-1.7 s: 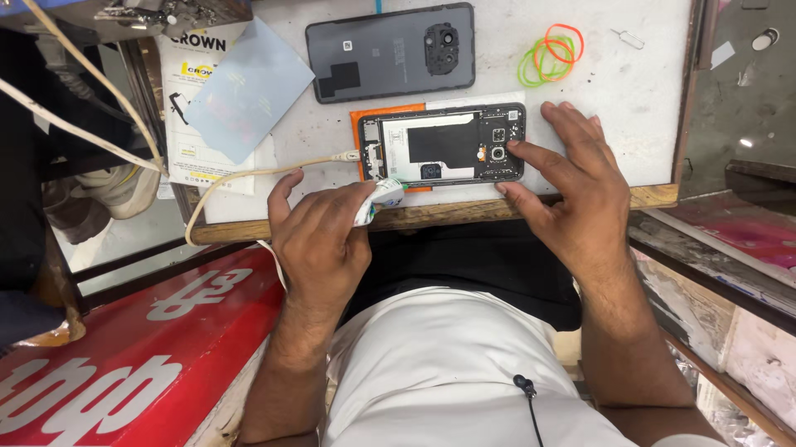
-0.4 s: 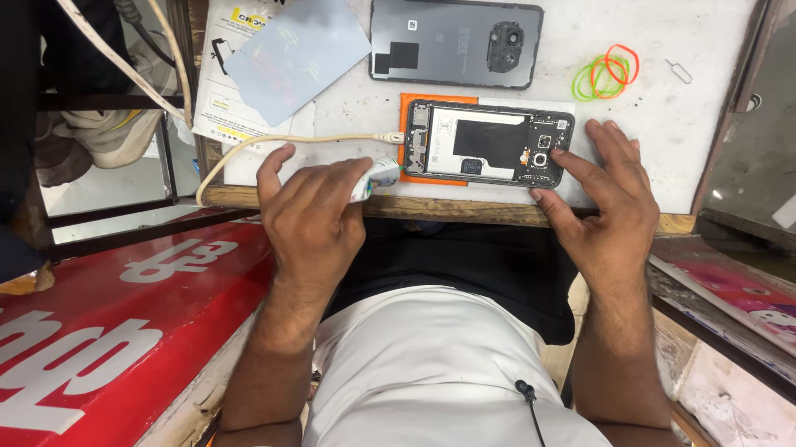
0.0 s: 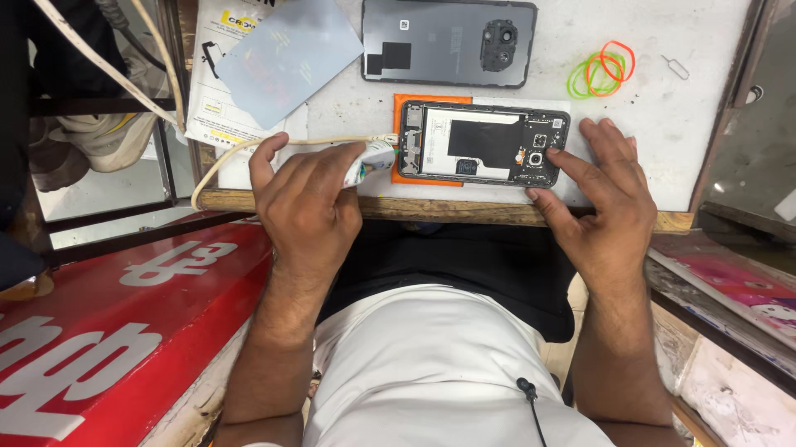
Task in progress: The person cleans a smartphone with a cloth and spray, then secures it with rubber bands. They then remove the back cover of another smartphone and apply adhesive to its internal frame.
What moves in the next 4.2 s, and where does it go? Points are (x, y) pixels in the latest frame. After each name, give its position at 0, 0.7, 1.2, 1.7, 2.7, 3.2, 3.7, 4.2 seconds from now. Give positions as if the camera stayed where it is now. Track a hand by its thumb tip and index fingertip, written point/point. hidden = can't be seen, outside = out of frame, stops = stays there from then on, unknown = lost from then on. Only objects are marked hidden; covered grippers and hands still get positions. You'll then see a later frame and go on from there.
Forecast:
white glue tube with green nozzle: (371, 161) (369, 129) (371, 162) (375, 117) (419, 115) (399, 113) (406, 116) (427, 117)
left hand: (332, 174)/(355, 143) (335, 141)/(357, 112) (333, 177)/(356, 143) (334, 133)/(361, 95) (378, 129)/(410, 94) (357, 134)/(392, 94) (360, 133)/(394, 96) (377, 131)/(417, 93)

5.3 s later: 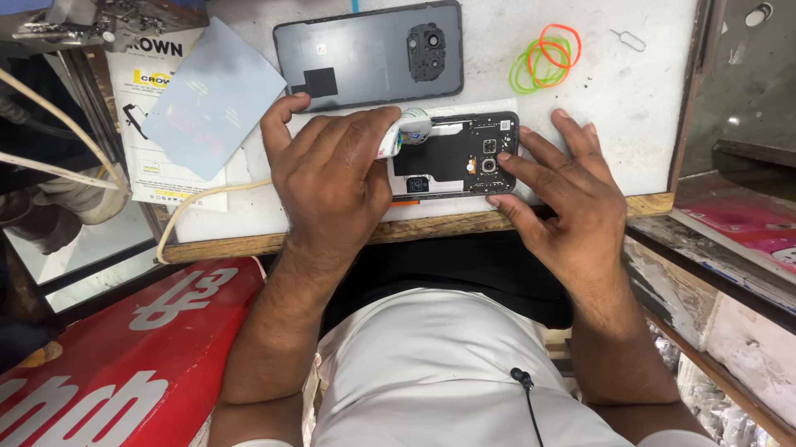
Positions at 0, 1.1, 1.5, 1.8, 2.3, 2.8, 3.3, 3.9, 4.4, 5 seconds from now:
white glue tube with green nozzle: (407, 129) (449, 125) (470, 122) (490, 122) (505, 132) (499, 161) (495, 196) (448, 200) (387, 204) (392, 205)
left hand: (358, 141)/(392, 107) (399, 132)/(437, 103) (426, 122)/(462, 98) (446, 116)/(482, 96) (459, 127)/(496, 105) (461, 153)/(492, 137) (469, 185)/(488, 173) (408, 205)/(439, 180) (343, 223)/(373, 189) (355, 215)/(380, 189)
right hand: (489, 202)/(505, 159) (489, 206)/(505, 161) (490, 205)/(505, 161) (489, 207)/(505, 162) (491, 206)/(519, 160) (490, 197)/(563, 158) (496, 203)/(528, 157) (485, 207)/(504, 163) stops

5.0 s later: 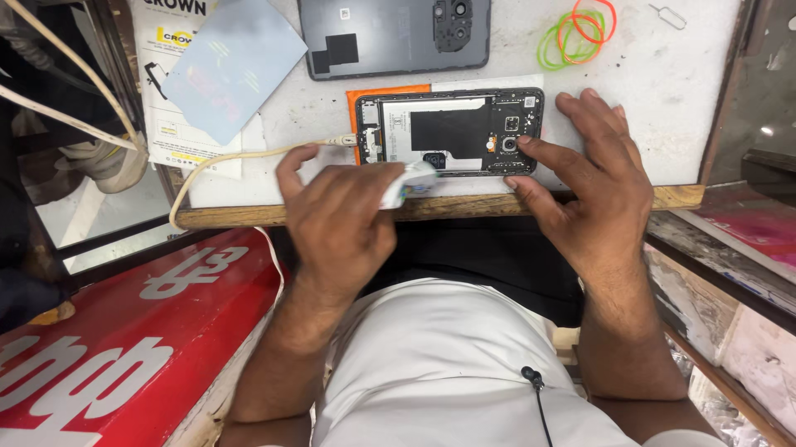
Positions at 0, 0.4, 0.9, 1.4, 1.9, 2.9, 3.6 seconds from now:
white glue tube with green nozzle: (409, 183) (433, 181) (379, 189) (336, 190) (327, 158) (536, 11) outside
left hand: (372, 191)/(399, 164) (395, 195)/(425, 164) (336, 200)/(366, 171) (299, 214)/(320, 175) (290, 186)/(310, 142) (548, 17)/outside (333, 151)/(335, 124)
right hand: (506, 185)/(527, 142) (505, 187)/(526, 142) (508, 184)/(530, 141) (514, 181)/(535, 140) (513, 184)/(536, 143) (534, 178)/(544, 142) (533, 176)/(558, 135)

